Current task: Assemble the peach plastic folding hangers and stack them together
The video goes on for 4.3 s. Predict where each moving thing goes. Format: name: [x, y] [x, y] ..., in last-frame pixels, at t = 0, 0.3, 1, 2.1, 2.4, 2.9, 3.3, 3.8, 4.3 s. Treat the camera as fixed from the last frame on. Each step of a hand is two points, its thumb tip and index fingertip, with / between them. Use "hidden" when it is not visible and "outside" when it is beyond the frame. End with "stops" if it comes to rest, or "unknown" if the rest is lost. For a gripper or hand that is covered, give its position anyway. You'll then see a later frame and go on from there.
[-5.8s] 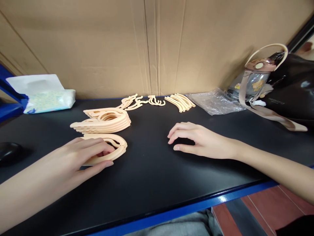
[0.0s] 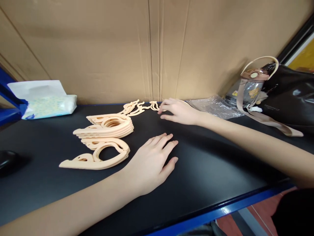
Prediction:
peach notched hanger end piece: hidden hidden [131, 102] [149, 122] [157, 125] [171, 133] [171, 129] [168, 128] [163, 132]
peach notched hanger end piece: hidden hidden hidden [149, 129] [167, 142] [169, 140] [170, 138] [167, 137] [166, 137]
right hand: [162, 117]/[159, 115] [134, 109]/[126, 107] [129, 100]/[133, 104] [151, 124]/[156, 124] [164, 139]/[168, 138] [179, 137]/[171, 130] [175, 133]/[171, 128] [176, 129]/[173, 126] [172, 132]/[169, 131]

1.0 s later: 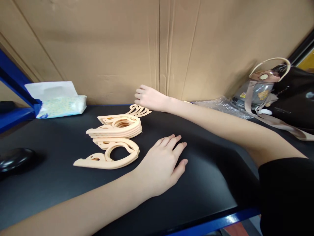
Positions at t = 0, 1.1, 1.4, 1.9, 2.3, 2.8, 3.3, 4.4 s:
peach notched hanger end piece: [139, 102] [157, 123] [165, 126] [180, 134] [180, 130] [177, 129] [172, 133] [172, 134]
peach notched hanger end piece: hidden [157, 130] [176, 143] [178, 141] [179, 139] [176, 138] stops
right hand: [138, 101]/[140, 105] [160, 125]/[164, 125] [173, 140]/[177, 139] [188, 138]/[180, 131] [184, 134]/[180, 129] [185, 130]/[182, 127] [180, 133]/[178, 132] [180, 134]/[176, 133]

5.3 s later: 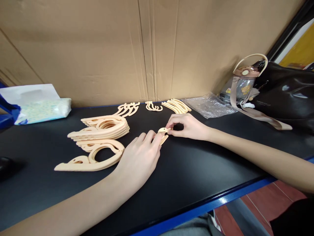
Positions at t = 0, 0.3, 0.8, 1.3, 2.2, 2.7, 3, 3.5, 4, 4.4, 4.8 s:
peach notched hanger end piece: [161, 130] [161, 131] [163, 132] [163, 132] [173, 136] [176, 138] [176, 138] [176, 138] [179, 141] [182, 151] [181, 152]
peach notched hanger end piece: [164, 138] [163, 138] [163, 137] [163, 137] [171, 143] [174, 146] [173, 146] [173, 146] [175, 150] [177, 158] [176, 158]
peach hanger hook: [158, 108] [158, 108] [158, 108] [155, 108] [163, 124] [170, 132] [170, 132] [170, 132] [173, 137] [179, 143] [175, 144]
peach curved hanger arm: hidden hidden hidden hidden hidden hidden hidden [171, 108] [171, 117] [162, 129] [166, 127]
peach curved hanger arm: hidden hidden hidden hidden hidden hidden hidden [173, 106] [173, 115] [163, 124] [165, 124]
left hand: [156, 145]/[161, 136] [156, 145]/[160, 140] [153, 146]/[160, 140] [152, 146]/[161, 140] [158, 149]/[172, 146] [165, 150]/[174, 148] [167, 149]/[171, 137] [167, 149]/[167, 137] [172, 154]/[173, 151] [164, 153]/[173, 156] [156, 144]/[168, 138]
right hand: [168, 132]/[167, 132] [169, 132]/[169, 132] [168, 124]/[169, 125] [152, 110]/[157, 109] [169, 127]/[169, 128] [172, 124]/[171, 125] [179, 112]/[177, 110] [176, 116]/[177, 116] [175, 124]/[180, 123] [175, 126]/[170, 128] [176, 120]/[170, 122]

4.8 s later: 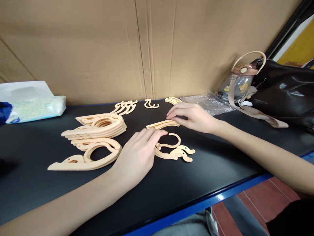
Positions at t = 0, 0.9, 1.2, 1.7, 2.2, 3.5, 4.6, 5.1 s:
peach hanger hook: [173, 142] [173, 142] [173, 144] [168, 140] [168, 137] [166, 129] [172, 110] [171, 109]
peach curved hanger arm: [163, 126] [160, 125] [158, 126] [158, 126] [158, 126] [158, 126] [163, 126] [166, 134]
left hand: [153, 142]/[165, 137] [149, 139]/[153, 131] [160, 144]/[158, 147] [163, 147]/[165, 149] [164, 146]/[163, 147] [162, 145]/[160, 147] [158, 141]/[157, 130] [154, 139]/[156, 138]
right hand: [173, 119]/[168, 120] [174, 124]/[172, 126] [172, 145]/[171, 142] [173, 140]/[176, 145] [175, 137]/[176, 143] [168, 149]/[161, 145] [176, 124]/[172, 123] [176, 123]/[172, 123]

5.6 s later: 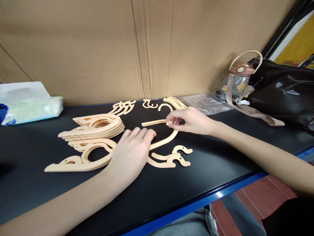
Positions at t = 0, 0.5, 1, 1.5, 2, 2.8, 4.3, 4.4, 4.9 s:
peach hanger hook: [169, 111] [168, 111] [170, 106] [170, 108] [171, 112] [169, 112] [160, 123] [160, 123] [172, 123]
peach curved hanger arm: [164, 142] [171, 143] [163, 140] [163, 139] [164, 142] [163, 142] [163, 147] [163, 147] [160, 151]
left hand: [147, 140]/[152, 139] [161, 144]/[159, 147] [159, 143]/[153, 146] [158, 142]/[152, 145] [157, 144]/[151, 145] [161, 144]/[145, 151] [163, 149]/[149, 151] [163, 150]/[151, 151] [172, 155]/[156, 160]
right hand: [171, 126]/[169, 125] [172, 126]/[168, 126] [169, 122]/[167, 121] [167, 123]/[166, 122] [168, 123]/[167, 122] [166, 124]/[166, 123] [162, 135]/[160, 133] [162, 133]/[160, 132] [176, 137]/[173, 135]

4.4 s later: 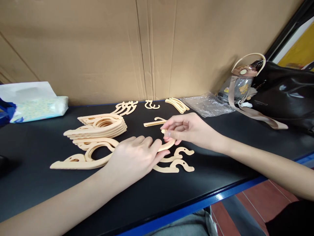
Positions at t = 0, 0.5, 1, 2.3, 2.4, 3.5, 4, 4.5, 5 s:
peach hanger hook: [162, 123] [174, 124] [171, 127] [171, 126] [174, 122] [160, 123] [156, 120] stops
peach curved hanger arm: [165, 147] [162, 151] [155, 142] [159, 143] [162, 144] [153, 173] [152, 170] [151, 169] [150, 166]
peach curved hanger arm: [156, 123] [156, 123] [156, 123] [156, 123] [156, 123] [161, 123] [172, 122] [194, 129] [200, 138]
left hand: [165, 150]/[153, 151] [173, 155]/[158, 160] [166, 147]/[162, 156] [170, 149]/[166, 153] [167, 148]/[168, 146] [172, 140]/[170, 140] [167, 136]/[165, 136] [166, 135]/[164, 136] [165, 133]/[164, 137]
right hand: [164, 134]/[162, 132] [177, 137]/[174, 136] [178, 145]/[175, 142] [175, 147]/[171, 143] [177, 140]/[176, 138] [176, 125]/[178, 123] [179, 117]/[179, 120] [183, 115]/[179, 112] [175, 128]/[175, 131]

